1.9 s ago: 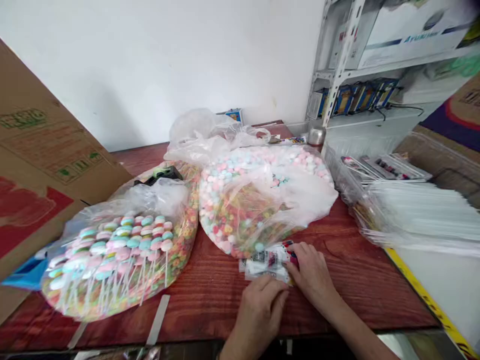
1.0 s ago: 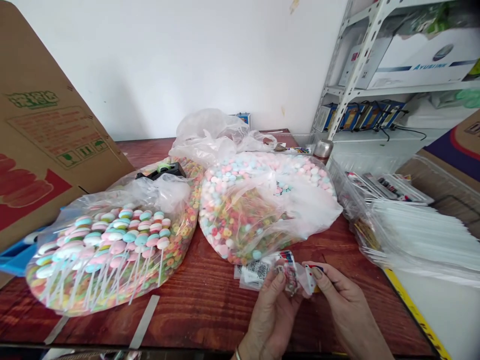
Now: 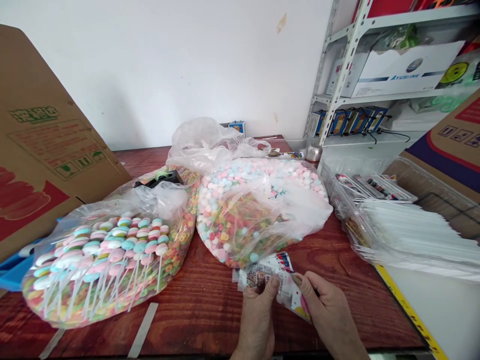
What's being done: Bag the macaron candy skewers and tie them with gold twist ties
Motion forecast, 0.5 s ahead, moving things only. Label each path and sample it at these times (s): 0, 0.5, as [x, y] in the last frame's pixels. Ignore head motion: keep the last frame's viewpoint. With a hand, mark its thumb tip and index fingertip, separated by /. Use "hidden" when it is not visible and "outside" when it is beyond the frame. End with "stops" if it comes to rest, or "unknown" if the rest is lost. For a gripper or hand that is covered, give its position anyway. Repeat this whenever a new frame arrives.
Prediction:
right hand: [296, 277]/[303, 301] [288, 286]/[283, 288]

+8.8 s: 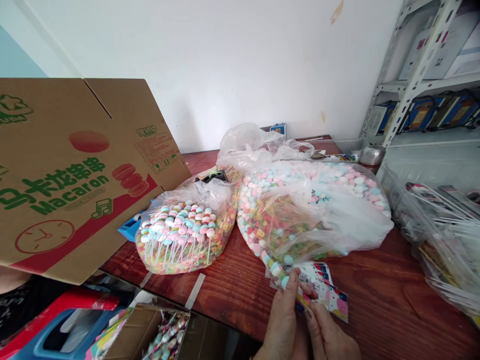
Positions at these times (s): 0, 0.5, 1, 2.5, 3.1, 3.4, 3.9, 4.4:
clear printed candy bag: [277, 272] [282, 272] [282, 264] hidden [340, 276] [334, 271] [332, 265] [327, 283]
macaron candy skewer: [279, 274] [284, 274] [284, 268] hidden [338, 277] [332, 273] [331, 267] [327, 285]
left hand: [294, 274]/[302, 274] [305, 290]/[311, 284] [302, 286]/[307, 283] unknown

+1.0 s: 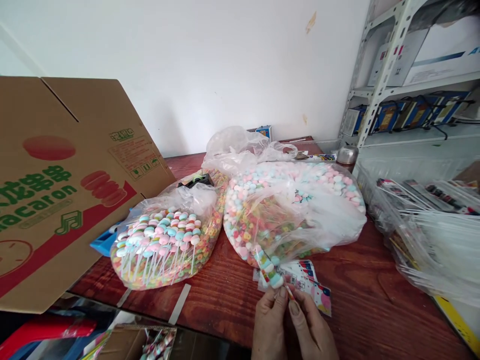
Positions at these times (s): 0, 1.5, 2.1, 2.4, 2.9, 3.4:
clear printed candy bag: [268, 268] hidden [322, 275] [317, 270] [315, 264] [310, 283]
macaron candy skewer: [270, 272] hidden [320, 275] [315, 272] [314, 266] [309, 285]
right hand: [295, 301]/[285, 291] [389, 278]/[379, 282] [310, 292]/[305, 298] [307, 291]/[304, 298] [312, 290]/[308, 297] [311, 303]/[308, 311]

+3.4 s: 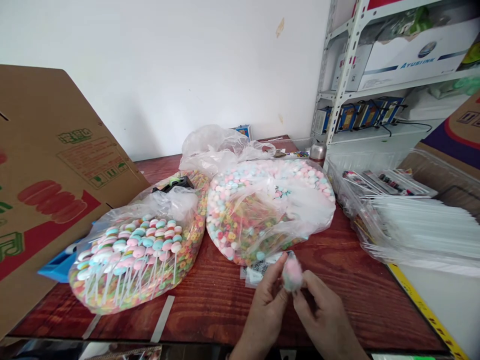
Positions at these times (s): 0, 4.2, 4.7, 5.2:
clear packet with red bow print: hidden [373, 193] [373, 193] [394, 157]
right hand: [294, 290]/[291, 298] [418, 191]/[410, 195] [361, 190]/[361, 192] [401, 159]/[402, 161]

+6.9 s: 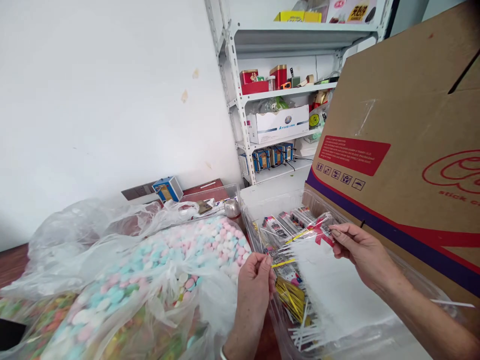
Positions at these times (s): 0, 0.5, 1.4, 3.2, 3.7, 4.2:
clear packet with red bow print: [313, 233] [309, 242] [310, 247] [325, 256] stops
small bunch of gold twist ties: [283, 262] [292, 262] [296, 269] [268, 264] [253, 275] [256, 275]
left hand: [271, 257]/[272, 267] [282, 257]/[283, 266] [283, 263]/[285, 272] [265, 264]/[270, 265] [246, 267]/[251, 269] [250, 268]/[254, 271]
right hand: [333, 230]/[330, 231] [327, 239]/[322, 237] [320, 245]/[319, 246] [281, 274]/[287, 291] [287, 286]/[288, 277] [294, 292]/[294, 284]

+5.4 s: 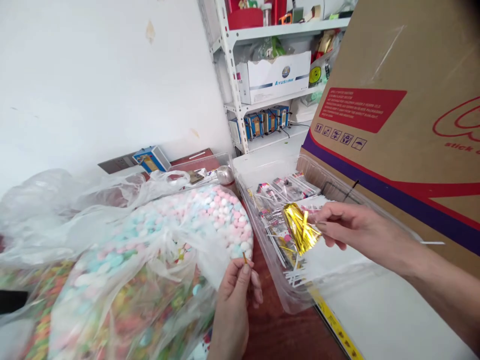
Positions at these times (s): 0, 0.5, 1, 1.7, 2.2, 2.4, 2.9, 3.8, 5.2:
small bunch of gold twist ties: [245, 260] [259, 279] [272, 298] [274, 295] [269, 311] stops
full packet of gold twist ties: [301, 229] [290, 282] [278, 333] [232, 352] [249, 358] outside outside outside outside
left hand: [250, 267]/[252, 270] [268, 320]/[279, 308] [276, 339]/[281, 328] [232, 354]/[237, 333] outside/[251, 351] outside outside [262, 359]/outside outside

